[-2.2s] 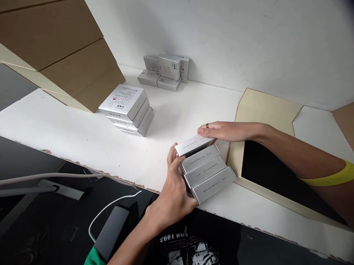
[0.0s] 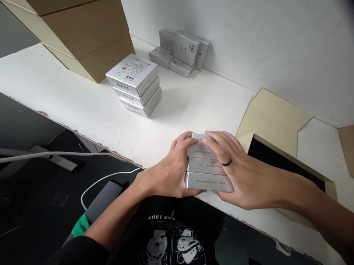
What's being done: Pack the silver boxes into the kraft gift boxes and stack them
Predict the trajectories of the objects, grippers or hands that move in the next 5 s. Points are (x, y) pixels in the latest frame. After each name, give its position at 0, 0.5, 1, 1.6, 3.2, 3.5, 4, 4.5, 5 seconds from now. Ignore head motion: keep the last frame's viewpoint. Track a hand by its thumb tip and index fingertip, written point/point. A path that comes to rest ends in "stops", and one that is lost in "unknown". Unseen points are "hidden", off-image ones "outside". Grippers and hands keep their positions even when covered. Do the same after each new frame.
bunch of silver boxes: (204, 146) (204, 148) (200, 147) (212, 143) (208, 143) (201, 146) (213, 138) stops
silver box: (205, 166) (205, 165) (205, 166) (215, 163) (221, 168) (213, 161) (230, 153) (212, 159) (218, 163)
silver box: (209, 181) (209, 182) (208, 183) (220, 187) (217, 179) (211, 176) (222, 181) (223, 179) (223, 178)
left hand: (201, 192)/(203, 139) (197, 192)/(203, 142) (192, 194)/(194, 145) (200, 184)/(200, 138) (206, 193)/(199, 134) (209, 191)/(202, 134) (207, 191)/(202, 134) (206, 190)/(197, 134) (207, 191)/(199, 134)
right hand: (214, 184)/(201, 141) (204, 197)/(202, 148) (211, 194)/(229, 167) (224, 188)/(253, 168) (234, 181)/(211, 150) (217, 166)/(200, 142) (241, 155)/(231, 144) (231, 170)/(214, 173) (227, 171)/(213, 163)

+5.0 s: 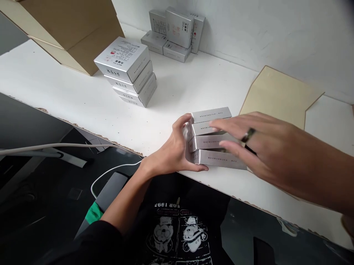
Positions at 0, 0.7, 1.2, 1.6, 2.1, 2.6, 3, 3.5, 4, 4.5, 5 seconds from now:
bunch of silver boxes: (210, 121) (213, 122) (214, 123) (214, 124) (215, 124) (215, 124) (215, 125) stops
left hand: (207, 174)/(195, 117) (206, 171)/(198, 117) (205, 171)/(199, 119) (206, 170)/(200, 120) (207, 170)/(202, 120) (208, 171)/(201, 120) (209, 172)/(201, 121) (208, 170)/(203, 122) stops
right hand: (224, 149)/(210, 143) (233, 219)/(235, 169) (235, 216)/(236, 174) (220, 194)/(240, 157) (215, 169)/(223, 165) (222, 158)/(207, 164) (222, 160)/(207, 167) (223, 159)/(208, 167) (225, 162)/(208, 166) (222, 162)/(210, 166) (222, 162)/(213, 166)

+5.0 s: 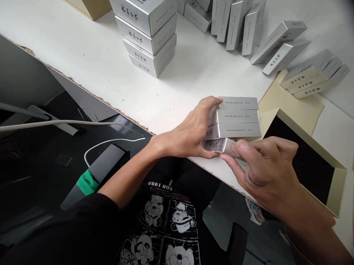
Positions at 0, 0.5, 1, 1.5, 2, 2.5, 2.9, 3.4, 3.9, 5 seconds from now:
bunch of silver boxes: (237, 110) (237, 111) (237, 110) (234, 104) (236, 101) (232, 104) (218, 114) (209, 116) (215, 116) outside
silver box: (239, 130) (239, 130) (238, 130) (233, 126) (235, 125) (227, 125) (208, 134) (211, 131) (216, 132) hidden
silver box: (233, 149) (235, 149) (232, 148) (233, 146) (253, 156) (252, 157) (219, 150) (213, 146) (217, 145) outside
left hand: (219, 157)/(228, 104) (219, 156)/(229, 103) (219, 158)/(229, 104) (217, 153)/(228, 102) (223, 154)/(235, 98) (214, 147)/(224, 92) (198, 170)/(204, 105) (196, 160)/(206, 99) (199, 156)/(214, 107) (99, 30)/outside
right hand: (232, 151)/(231, 151) (236, 151)/(231, 150) (232, 152)/(226, 158) (236, 153)/(220, 154) (242, 159)/(273, 156) (264, 165)/(288, 158) (237, 158)/(240, 146) (219, 159)/(215, 99) (216, 154)/(214, 103) (225, 171)/(239, 131)

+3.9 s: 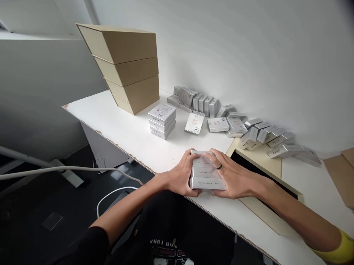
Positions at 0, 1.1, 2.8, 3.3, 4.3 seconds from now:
bunch of silver boxes: (205, 162) (134, 114) (143, 119) stops
silver box: (209, 183) (124, 101) (261, 152) (265, 179) (246, 183)
left hand: (198, 195)/(201, 157) (144, 125)/(134, 105) (238, 125)/(232, 119) (277, 185)/(258, 179) (256, 225)/(261, 190)
right hand: (212, 192)/(202, 154) (217, 205)/(218, 172) unknown

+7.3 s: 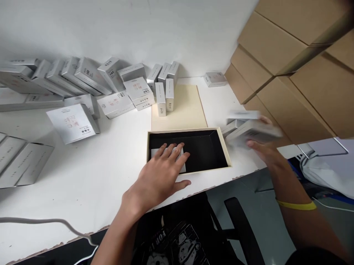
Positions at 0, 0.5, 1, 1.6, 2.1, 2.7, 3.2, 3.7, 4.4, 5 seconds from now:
small stack of silver boxes: hidden (239, 126) (259, 150) (129, 208) (145, 206) (137, 190) (81, 165) (105, 151) (81, 160) (80, 159)
left hand: (188, 181)/(187, 155) (188, 178)/(187, 153) (209, 190)/(175, 142) (51, 195)/(64, 177) (50, 159)/(75, 157) (110, 236)/(111, 212) (112, 237)/(107, 221) (121, 223)/(112, 219) (127, 215)/(114, 216) (118, 214)/(118, 211)

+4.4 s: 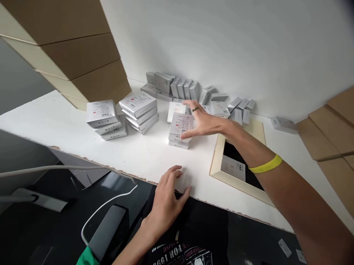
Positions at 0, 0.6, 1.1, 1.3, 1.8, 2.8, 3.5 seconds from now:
pair of silver boxes: (241, 116) (237, 120) (254, 119) (238, 121) (216, 84) (197, 99) (197, 99)
flat stack of silver boxes: (220, 110) (220, 110) (220, 110) (220, 110) (220, 110) (219, 112) (211, 112)
left hand: (185, 184)/(183, 177) (183, 178)/(185, 176) (185, 177)/(187, 178) (183, 178)/(187, 179) stops
right hand: (185, 138)/(184, 106) (232, 121)/(241, 112) (256, 112)/(262, 104) (240, 113)/(245, 102) (216, 96)/(223, 77) (219, 110)/(224, 111) (231, 102)/(242, 100)

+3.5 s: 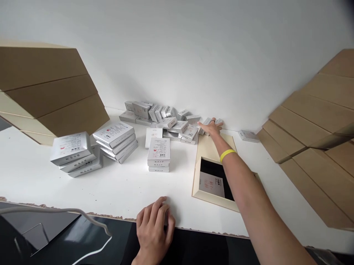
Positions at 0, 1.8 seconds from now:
row of three silver boxes: (212, 124) (258, 152)
right hand: (205, 123)/(213, 120) (246, 128)/(252, 130)

